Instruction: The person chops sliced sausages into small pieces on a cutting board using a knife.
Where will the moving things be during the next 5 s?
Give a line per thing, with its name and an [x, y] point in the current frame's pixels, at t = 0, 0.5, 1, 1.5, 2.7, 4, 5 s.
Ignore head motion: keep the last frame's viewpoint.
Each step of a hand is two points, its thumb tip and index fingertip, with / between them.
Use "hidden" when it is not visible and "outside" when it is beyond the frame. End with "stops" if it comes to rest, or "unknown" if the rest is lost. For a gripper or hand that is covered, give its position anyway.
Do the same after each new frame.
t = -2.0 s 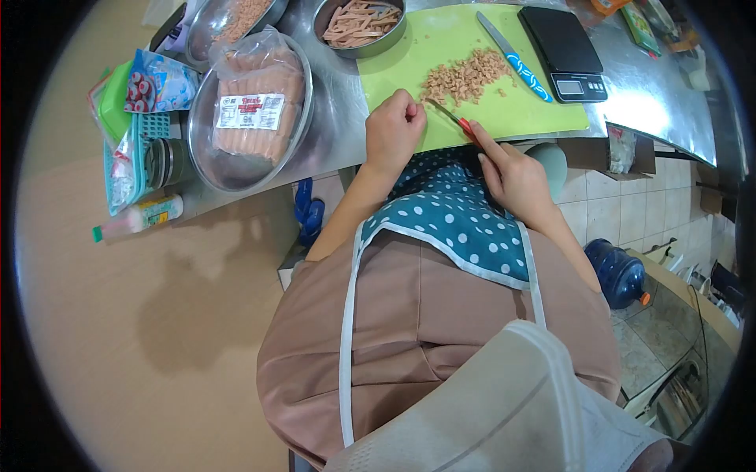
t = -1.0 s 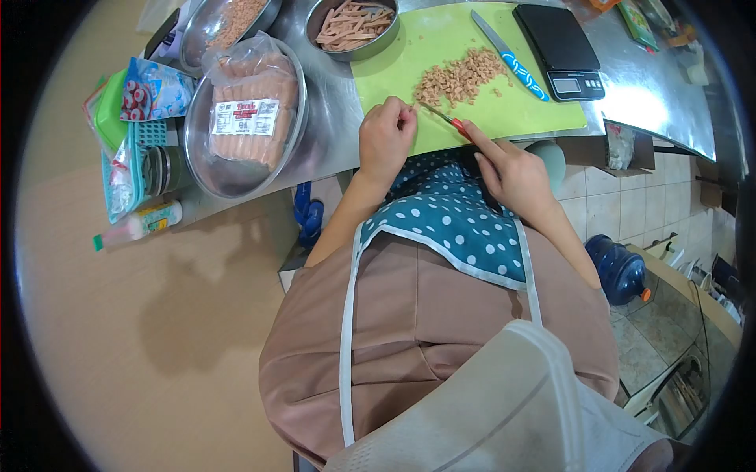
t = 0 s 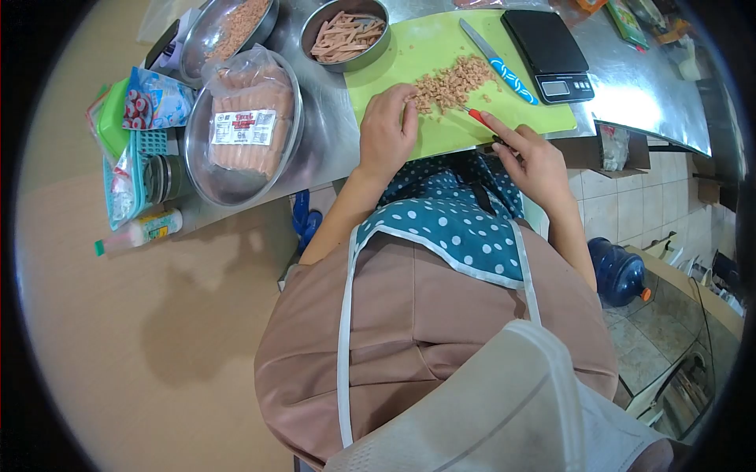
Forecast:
red-handled utility knife: [476, 114] [505, 114] [516, 92] [533, 85] [536, 52] [551, 38] [547, 34]
handful of sausage strips: hidden hidden hidden hidden [364, 65] [425, 85] [417, 79]
right hand: [501, 150]/[486, 116] [533, 145]/[515, 117] [527, 125]/[524, 97] [543, 119]/[541, 94] [543, 90]/[542, 61] [477, 57]/[472, 47] [563, 62]/[557, 55]

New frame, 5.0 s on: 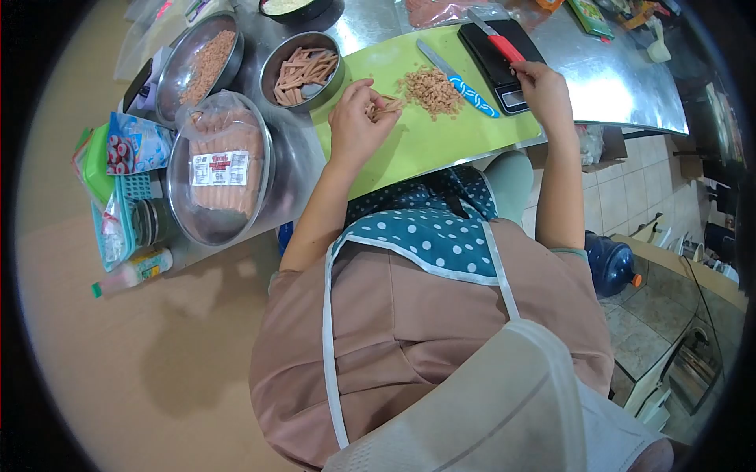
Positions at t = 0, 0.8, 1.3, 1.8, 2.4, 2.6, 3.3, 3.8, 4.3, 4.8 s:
red-handled utility knife: [502, 45] [511, 47] [507, 43] [523, 51] [473, 142] [469, 144] [466, 144] [472, 152] [463, 148] [463, 151]
handful of sausage strips: [378, 107] [374, 115] [371, 120] [371, 120] [365, 121] [363, 122] [362, 124] [365, 124] [378, 118] [389, 111]
left hand: [397, 115]/[380, 105] [419, 119]/[412, 109] [448, 107]/[444, 103] [457, 107]/[452, 103] [422, 133]/[419, 130] [423, 131]/[417, 130] [425, 128]/[420, 125] [426, 128]/[419, 128] [392, 134]/[371, 94] [397, 132]/[388, 102]
right hand: [520, 71]/[515, 64] [492, 85]/[480, 69] [520, 65]/[519, 44] [530, 80]/[531, 58] [493, 168]/[484, 138] [488, 171]/[478, 142] [485, 173]/[476, 144] [493, 178]/[483, 150] [478, 173]/[464, 143] [475, 176]/[463, 143]

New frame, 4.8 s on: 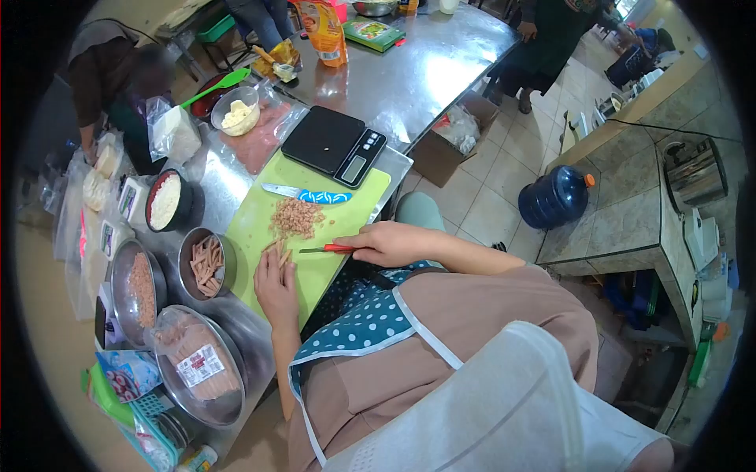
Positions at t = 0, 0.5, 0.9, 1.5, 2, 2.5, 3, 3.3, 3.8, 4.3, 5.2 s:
red-handled utility knife: [337, 248] [334, 242] [326, 236] [378, 154] [712, 251] [524, 77] [337, 222] [335, 224] [327, 229] [319, 236] [294, 243]
left hand: [292, 266]/[271, 250] [294, 265]/[271, 247] [289, 260]/[267, 243] [289, 259]/[274, 243] [288, 260]/[275, 245] [288, 262]/[267, 243] [288, 262]/[263, 238] [290, 259]/[270, 244] [284, 260]/[269, 245] [289, 263]/[253, 246] [286, 251]/[274, 244]
right hand: [358, 258]/[332, 242] [358, 255]/[332, 239] [354, 251]/[328, 232] [398, 187]/[387, 141] [718, 261]/[735, 273] [515, 118]/[524, 64] [355, 243]/[323, 212] [351, 244]/[321, 213] [346, 247]/[320, 226] [345, 249]/[322, 229] [319, 256]/[296, 238]

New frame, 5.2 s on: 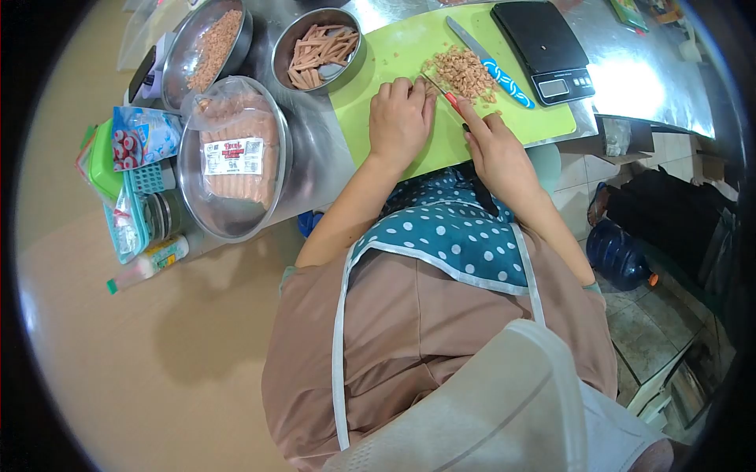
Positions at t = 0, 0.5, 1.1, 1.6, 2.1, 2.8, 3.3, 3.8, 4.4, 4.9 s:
red-handled utility knife: [452, 101] [453, 98] [462, 105] [465, 106] [467, 103] [453, 98] [461, 103] [461, 109] [458, 108] [463, 114]
left hand: [431, 100]/[423, 83] [431, 96]/[425, 84] [429, 97]/[424, 84] [428, 96]/[423, 85] [427, 97]/[422, 93] [426, 98]/[420, 98] stops
right hand: [470, 136]/[461, 99] [470, 134]/[461, 96] [479, 143]/[473, 103] [482, 147]/[474, 106] [483, 142]/[478, 102] [472, 137]/[463, 96] [480, 146]/[472, 104] [480, 151]/[472, 110] [481, 150]/[469, 107] [485, 157]/[473, 114]

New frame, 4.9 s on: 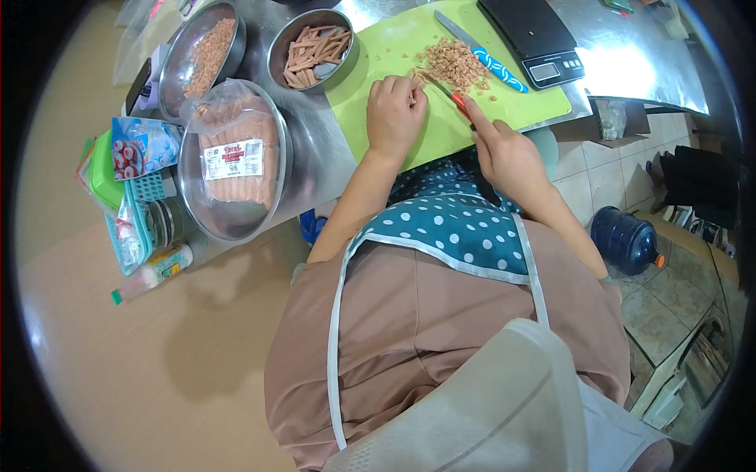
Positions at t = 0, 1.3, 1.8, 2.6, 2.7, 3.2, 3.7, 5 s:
red-handled utility knife: [457, 100] [454, 103] [465, 118] [461, 115] [457, 105] [451, 104] [449, 102] [437, 104]
right hand: [483, 142]/[468, 100] [478, 141]/[465, 102] [487, 151]/[476, 113] [482, 152]/[470, 113] [481, 144]/[468, 103] [474, 143]/[460, 102] [474, 142]/[458, 100] [460, 140]/[444, 101]

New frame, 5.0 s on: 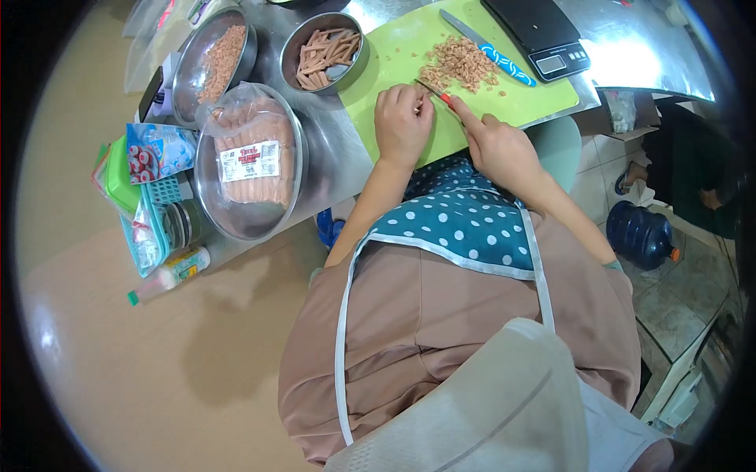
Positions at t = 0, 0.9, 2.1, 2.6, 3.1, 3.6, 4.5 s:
red-handled utility knife: [448, 100] [456, 102] [451, 103] [466, 121] [447, 105] stops
right hand: [473, 135]/[454, 97] [486, 141]/[467, 100] [480, 139]/[462, 99] [489, 154]/[475, 115] [475, 140]/[457, 103] [467, 139]/[448, 100] [473, 140]/[456, 105]

